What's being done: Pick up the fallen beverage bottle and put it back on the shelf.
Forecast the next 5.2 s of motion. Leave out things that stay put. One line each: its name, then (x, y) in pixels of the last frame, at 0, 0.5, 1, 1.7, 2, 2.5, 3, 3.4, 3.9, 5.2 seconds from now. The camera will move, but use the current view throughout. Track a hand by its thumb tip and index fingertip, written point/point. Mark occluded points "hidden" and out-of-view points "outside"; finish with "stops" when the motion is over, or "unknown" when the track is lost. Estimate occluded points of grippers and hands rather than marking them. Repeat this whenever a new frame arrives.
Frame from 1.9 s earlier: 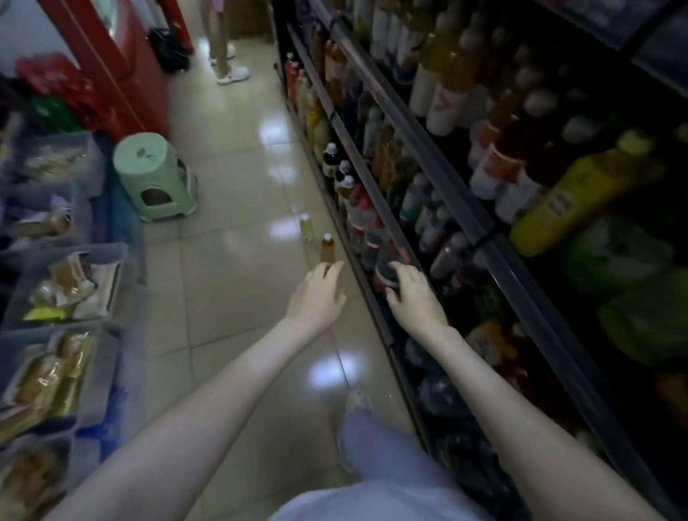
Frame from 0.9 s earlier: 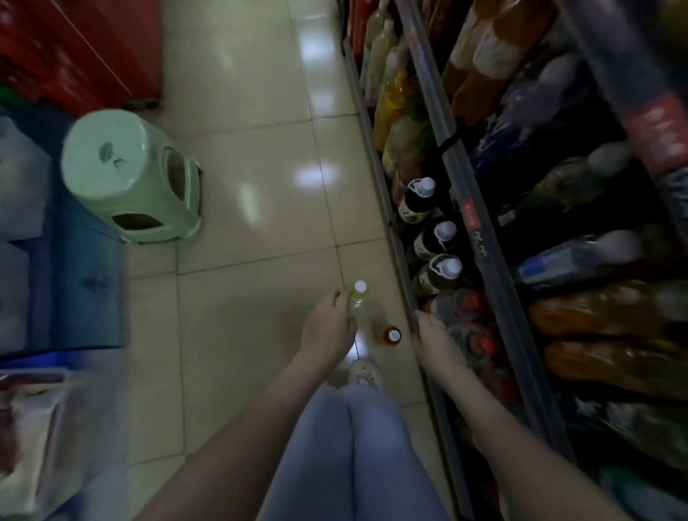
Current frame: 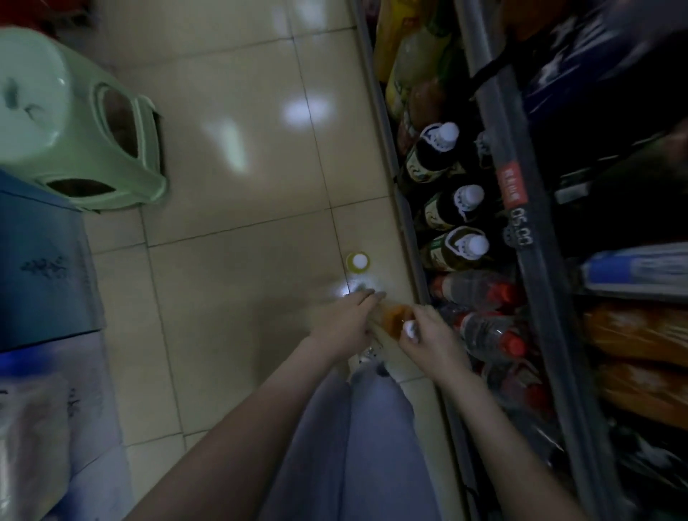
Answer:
orange tea bottle with white cap: (396, 320) outside hidden hidden hidden hidden hidden hidden hidden hidden

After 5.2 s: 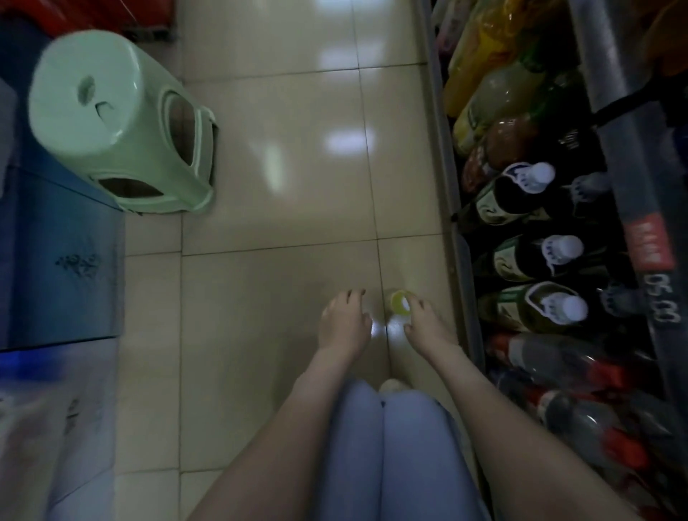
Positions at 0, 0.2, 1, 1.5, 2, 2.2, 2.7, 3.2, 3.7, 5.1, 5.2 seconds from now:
yellow-green drink bottle with white label: (400, 304) (399, 303) outside hidden hidden hidden hidden hidden hidden hidden hidden
left hand: (362, 310)/(358, 286) (362, 295)/(360, 277) unknown

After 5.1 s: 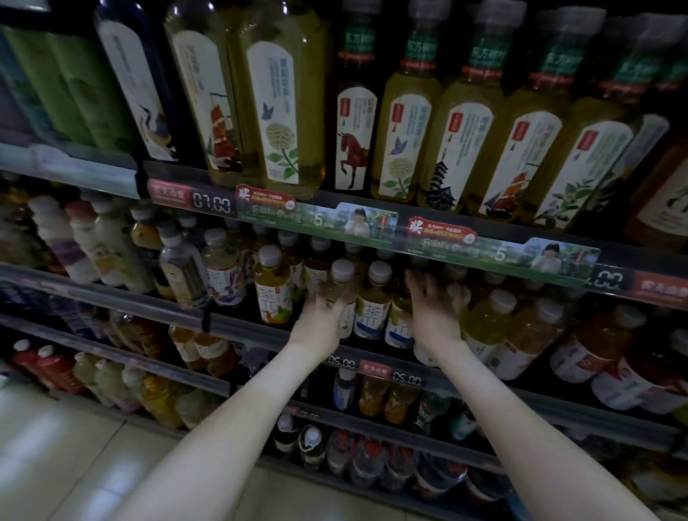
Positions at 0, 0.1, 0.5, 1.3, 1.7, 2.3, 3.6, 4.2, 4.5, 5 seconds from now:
clear bottle with blue and white label: (344, 387) (344, 387) (344, 387) (344, 387) (344, 387) (342, 379) outside outside (667, 518) (675, 499)
sports drink bottle with purple label: hidden hidden hidden hidden hidden hidden (603, 457) (603, 457) (603, 457) (618, 446)
left hand: (332, 321)/(344, 288) (333, 325)/(345, 288) (340, 327)/(345, 288) (293, 444)/(296, 406) (293, 417)/(298, 386) (306, 413)/(308, 385) outside outside/(616, 490) (609, 498)/(595, 466) (631, 459)/(602, 424)
right hand: (410, 306)/(412, 263) (415, 305)/(412, 265) (403, 330)/(406, 278) (352, 438)/(352, 395) (338, 435)/(349, 394) (326, 385)/(339, 385) outside outside outside/(685, 502) (666, 503)/outside

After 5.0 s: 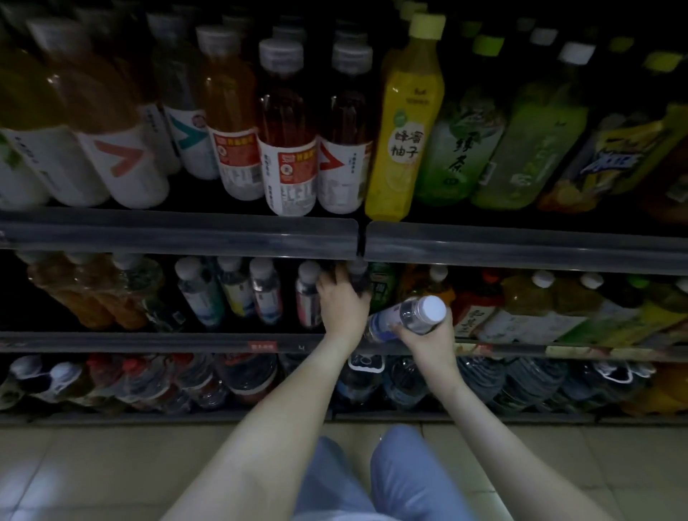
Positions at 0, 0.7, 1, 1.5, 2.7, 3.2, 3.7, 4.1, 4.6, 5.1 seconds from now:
clear bottle with blue and white label: (403, 319) (409, 316) (365, 301) (343, 296) (334, 297) (334, 297) (334, 297) (334, 297) hidden hidden
sports drink bottle with purple label: (358, 281) (332, 315) (292, 327) (246, 340) (151, 400) outside outside outside outside outside
left hand: (366, 290)/(339, 260) (342, 324)/(327, 308) (292, 316)/(278, 300) (241, 318)/(227, 303) (158, 310)/(165, 303) outside outside outside outside outside
right hand: (392, 326)/(420, 304) (400, 323)/(430, 302) (356, 308)/(381, 290) (335, 293)/(349, 293) (145, 413)/(180, 365) outside outside outside outside outside

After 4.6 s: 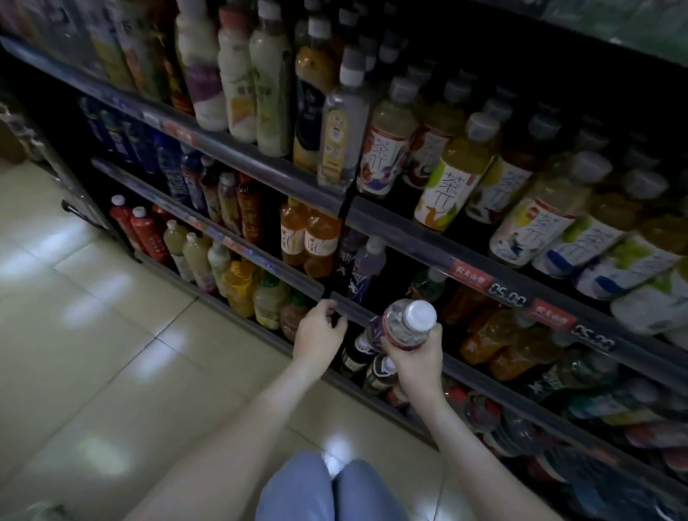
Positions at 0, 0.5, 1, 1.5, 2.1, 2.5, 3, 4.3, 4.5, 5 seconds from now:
sports drink bottle with purple label: (398, 325) (417, 326) (406, 313) (372, 270) stops
sports drink bottle with blue label: (365, 269) (369, 261) (350, 275) (306, 277) (353, 301) (384, 294) (393, 280) (400, 284) stops
sports drink bottle with green label: (427, 288) (427, 288) (427, 288) (427, 288) (427, 288) (427, 288) (446, 310) (587, 456) (594, 448) (521, 413)
left hand: (344, 315)/(337, 302) (381, 279)/(355, 252) (365, 287)/(339, 265) (319, 279)/(289, 259) (368, 310)/(348, 279) (398, 304)/(376, 277) (404, 294)/(378, 268) (599, 493)/(571, 441) (613, 481)/(588, 450) (537, 437)/(520, 418)
right hand: (381, 339)/(412, 323) (400, 335)/(425, 320) (390, 324)/(408, 311) (358, 284)/(377, 274) (349, 325)/(357, 296) (406, 312)/(443, 299) (424, 316)/(448, 306) (594, 479)/(596, 440) (638, 448)/(630, 422) (561, 390)/(594, 379)

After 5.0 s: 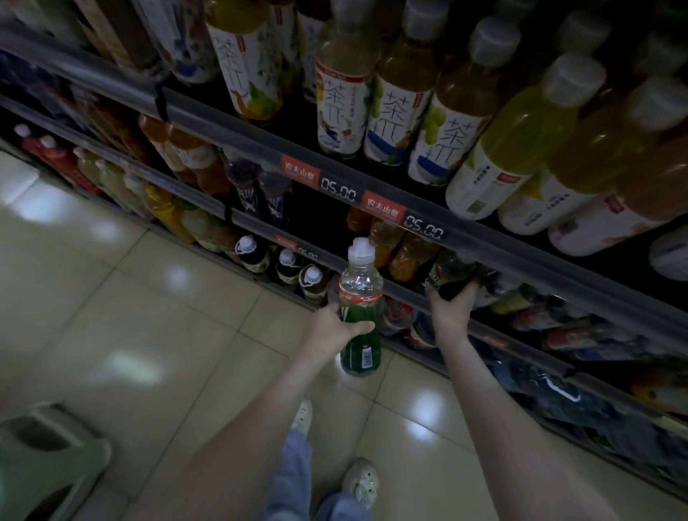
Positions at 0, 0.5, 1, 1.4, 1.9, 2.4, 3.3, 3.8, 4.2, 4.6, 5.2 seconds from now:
sports drink bottle with green label: (360, 308) (343, 305) (323, 319) (294, 331) (303, 285) (347, 274) (332, 266) (282, 251) (269, 257) (280, 247) (367, 270)
clear bottle with dark green label: (448, 272) (442, 279) (423, 317) (405, 324) (436, 296) (453, 268) stops
small orange drink bottle: (413, 258) (413, 258) (413, 258) (413, 258) (413, 258) (413, 258) (412, 255) (359, 270) (336, 243) (334, 218) (332, 219)
left hand: (374, 328)/(362, 313) (359, 326)/(348, 313) (343, 337)/(330, 320) (319, 347)/(310, 322) (327, 303)/(312, 267) (360, 286)/(344, 257) (349, 279)/(330, 251) (305, 262)/(281, 234) (291, 267)/(268, 245) (302, 255)/(284, 236) (364, 290)/(364, 253)
right hand: (425, 285)/(466, 273) (415, 291)/(453, 273) (414, 336)/(432, 295) (392, 349)/(428, 306) (420, 312)/(459, 288) (445, 263)/(464, 259) (395, 260)/(421, 258) (345, 284)/(373, 260) (323, 255)/(345, 238) (324, 227)/(346, 211) (355, 284)/(382, 257)

